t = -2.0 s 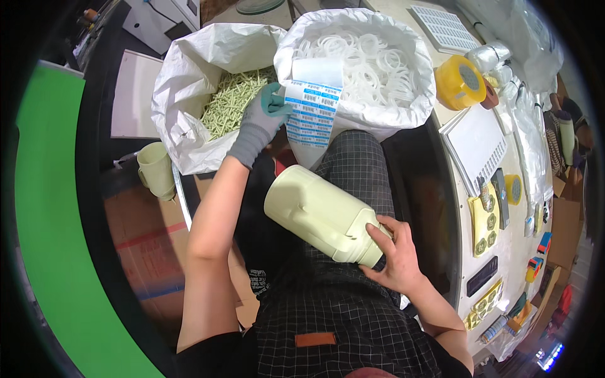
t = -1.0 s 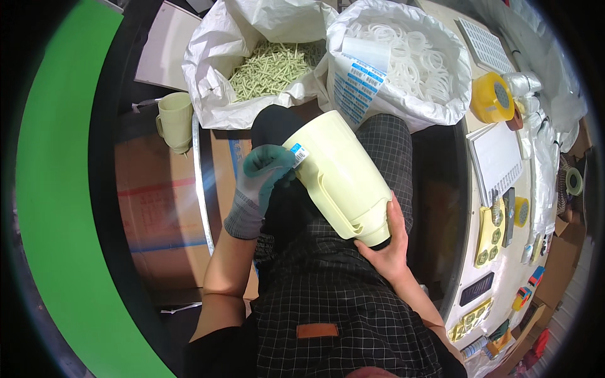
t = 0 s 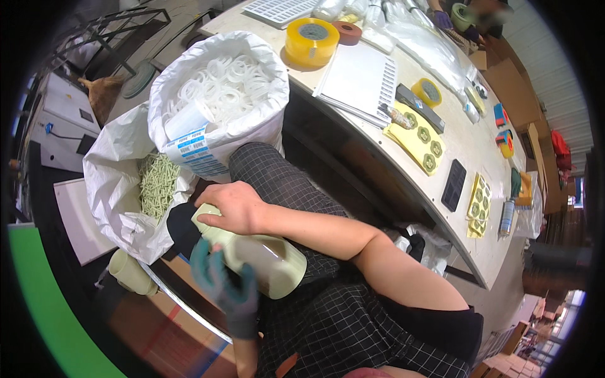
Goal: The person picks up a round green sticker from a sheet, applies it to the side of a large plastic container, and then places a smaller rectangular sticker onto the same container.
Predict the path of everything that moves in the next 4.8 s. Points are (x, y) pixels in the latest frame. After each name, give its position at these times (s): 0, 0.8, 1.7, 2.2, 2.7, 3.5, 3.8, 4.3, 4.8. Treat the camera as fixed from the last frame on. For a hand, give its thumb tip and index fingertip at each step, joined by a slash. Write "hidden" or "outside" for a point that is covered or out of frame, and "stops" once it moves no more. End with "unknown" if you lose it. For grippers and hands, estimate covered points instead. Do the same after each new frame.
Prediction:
pale green plastic thermos shell: (253, 253) (234, 226) (234, 226) (234, 226) (249, 229) (249, 229) (251, 229) (237, 245) (265, 224)
small rectangular logo sticker: hidden hidden (384, 67) (335, 113) (246, 208) (243, 221) (247, 220) (214, 239) hidden
small blade with tape-wrapped handle: (399, 116) (393, 103) (390, 78) hidden hidden (265, 217) (265, 202) (257, 234) (434, 155)
left hand: (244, 263)/(220, 245) (373, 137)/(370, 97) (376, 144)/(371, 111) (380, 145)/(369, 113) (266, 244)/(247, 235) (271, 251)/(249, 239) (268, 253)/(252, 239) (197, 199)/(190, 184) (265, 156)/(260, 132)
right hand: (205, 220)/(201, 202) (386, 103)/(394, 101) (388, 77)/(390, 73) (372, 77)/(367, 68) (268, 212)/(252, 201) (267, 224)/(246, 217) (276, 209)/(260, 197) (257, 238)/(245, 225) (435, 154)/(435, 157)

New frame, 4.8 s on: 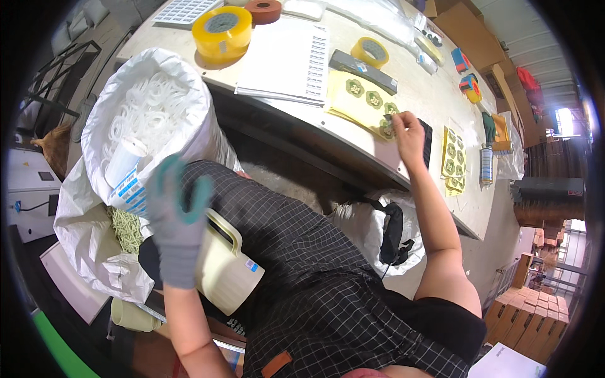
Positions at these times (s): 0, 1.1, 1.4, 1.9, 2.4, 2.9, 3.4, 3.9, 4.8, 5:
pale green plastic thermos shell: (219, 266) (219, 266) (219, 266) (196, 268) (204, 265) (210, 257) (217, 250) (214, 218) outside outside
round green flower sticker: (387, 129) (383, 131) (368, 157) (224, 242) (213, 262) (213, 260) (220, 255) (190, 232) hidden hidden
small blade with tape-wrapped handle: (391, 120) (395, 133) (396, 138) (232, 201) (213, 227) (208, 224) (205, 211) hidden hidden hidden
left hand: (197, 180)/(184, 158) (369, 145)/(371, 115) (359, 144)/(364, 118) (279, 284)/(248, 275) (265, 283)/(209, 289) (263, 284)/(214, 281) (248, 284)/(219, 276) (238, 287)/(208, 287) (169, 273)/(145, 275) (137, 287)/(122, 298)
right hand: (392, 118)/(393, 121) (389, 126)/(403, 124) (379, 145)/(399, 133) (216, 230)/(228, 204) (203, 252)/(209, 233) (199, 253)/(203, 228) (199, 238)/(194, 210) (279, 224)/(254, 220) (296, 96)/(298, 71) (259, 210)/(240, 182)

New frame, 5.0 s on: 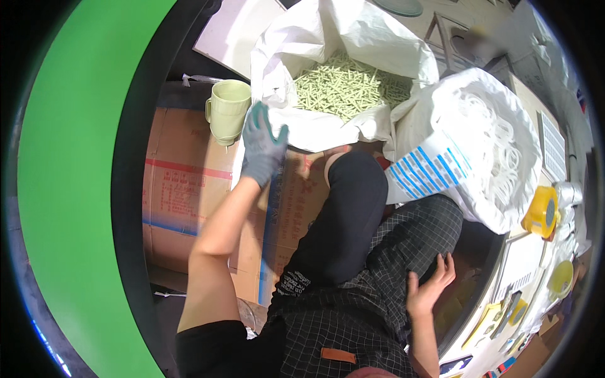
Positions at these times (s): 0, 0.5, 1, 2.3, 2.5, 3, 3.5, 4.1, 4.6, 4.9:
pale green plastic thermos shell: (228, 112) (200, 144) (401, 283) (368, 166) (387, 169) (399, 280) (405, 284) (398, 282) (406, 284) (393, 276)
translucent white gasket ring: hidden hidden hidden hidden hidden hidden hidden (487, 169) (417, 251) (396, 249)
left hand: (285, 125)/(263, 104) (222, 150)/(215, 151) (353, 322)/(361, 287) (358, 197)/(274, 147) (372, 201)/(325, 144) (387, 304)/(402, 269) (393, 294)/(410, 261) (389, 289)/(404, 255) (395, 290)/(416, 262) (383, 282)/(384, 263)
right hand: (413, 272)/(440, 255) (419, 263)/(441, 249) (482, 293)/(464, 238) (323, 194)/(355, 144) (345, 188)/(394, 144) (480, 122)/(486, 130) (493, 157)/(495, 168) (489, 169)/(494, 173) (399, 281)/(412, 277) (376, 301)/(402, 274)

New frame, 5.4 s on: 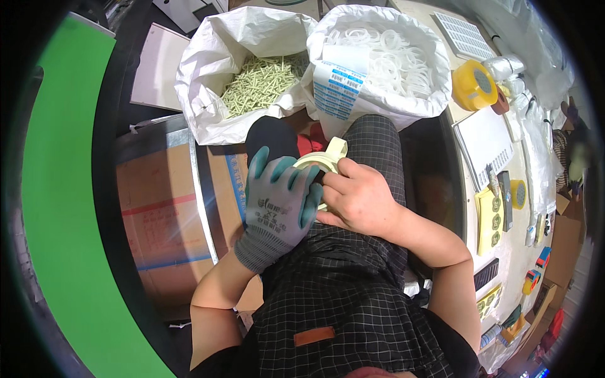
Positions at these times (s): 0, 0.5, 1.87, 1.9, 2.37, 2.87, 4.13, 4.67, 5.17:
pale green plastic thermos shell: (318, 178) (324, 186) (331, 207) (334, 207) (334, 207) (331, 185) (336, 191) (343, 166) (343, 166)
blue and white barcode sticker: hidden hidden (316, 83) (316, 83) (314, 86) (297, 164) hidden hidden hidden
small blade with tape-wrapped handle: (493, 180) (493, 180) (493, 180) (493, 180) (493, 180) (493, 180) (493, 180) (503, 174) (502, 166)
left hand: (314, 193)/(312, 171) (315, 190)/(319, 177) (316, 98)/(301, 74) (317, 98)/(304, 77) (309, 96)/(305, 88) (285, 166)/(284, 163) (337, 197)/(341, 166) (457, 203)/(475, 178) (454, 204)/(471, 178)
right hand: (324, 217)/(331, 196) (329, 225)/(336, 203) (373, 255)/(379, 201) (374, 255)/(379, 202) (370, 262)/(379, 199) (351, 245)/(372, 196) (463, 165)/(467, 158) (503, 176)/(505, 164) (500, 164)/(502, 162)

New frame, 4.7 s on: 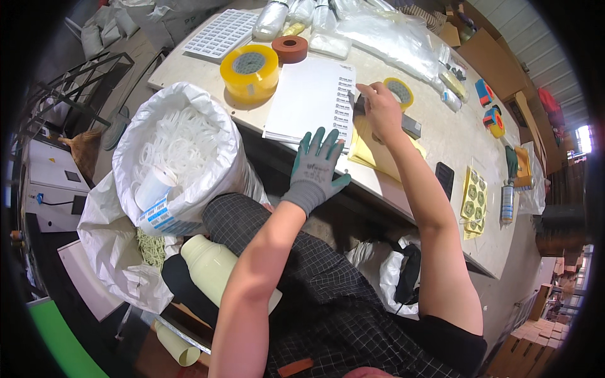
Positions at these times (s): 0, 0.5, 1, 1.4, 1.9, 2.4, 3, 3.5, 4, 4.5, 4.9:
pale green plastic thermos shell: (219, 272) (219, 272) (219, 272) (219, 272) (233, 281) (233, 279) (235, 281) (237, 286) (226, 285) stops
small rectangular logo sticker: (346, 80) (346, 80) (347, 85) (260, 180) (224, 280) (223, 278) hidden hidden hidden hidden hidden
round green flower sticker: (383, 135) (383, 135) (383, 135) (383, 135) (383, 135) (383, 135) (383, 135) (383, 135) (383, 135) (404, 131) (339, 162)
small blade with tape-wrapped handle: (364, 100) (360, 92) (328, 139) (291, 195) (240, 274) (239, 273) (241, 256) (304, 224) (391, 158) (384, 166) (374, 175)
left hand: (347, 177)/(341, 138) (348, 178)/(340, 141) (349, 176)/(342, 140) (335, 283)/(327, 260) (260, 301)/(243, 297) (261, 298)/(237, 293) (230, 297)/(208, 286) (187, 255)/(177, 244) (374, 195)/(375, 162) (375, 193)/(376, 163) (328, 181)/(334, 177)
right hand: (368, 101)/(358, 90) (357, 92)/(357, 88) (357, 83)/(352, 71) (287, 198)/(266, 186) (252, 275)/(225, 277) (254, 275)/(225, 275) (246, 263)/(231, 250) (300, 227)/(290, 212) (390, 159)/(390, 153) (406, 137)/(403, 125) (360, 183)/(347, 168)

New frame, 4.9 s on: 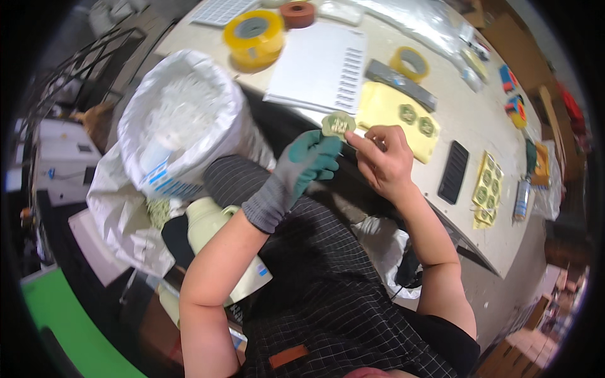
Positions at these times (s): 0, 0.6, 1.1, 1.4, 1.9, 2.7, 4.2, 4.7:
pale green plastic thermos shell: (222, 244) (222, 244) (222, 244) (222, 244) (220, 256) outside hidden hidden
pale green plastic thermos shell: (169, 304) (169, 304) (169, 304) (169, 304) (169, 304) (169, 304) (246, 258) (158, 244)
round green flower sticker: (338, 126) (198, 250) (214, 258) (212, 262) (201, 256) hidden hidden hidden
small blade with tape-wrapped handle: (376, 144) (261, 229) (250, 243) (238, 262) (251, 277) (383, 69) (302, 132) (302, 132)
left hand: (327, 147)/(336, 143) (199, 253)/(197, 252) (216, 257)/(215, 258) (221, 256)/(216, 261) (203, 275)/(206, 279) (198, 293)/(198, 306) (236, 302)/(217, 289) (159, 276)/(108, 283)
right hand: (364, 152)/(348, 134) (261, 235)/(238, 218) (246, 253)/(229, 236) (243, 265)/(220, 255) (262, 262)/(239, 260) (367, 77)/(374, 59) (223, 298)/(191, 267) (158, 285)/(114, 264)

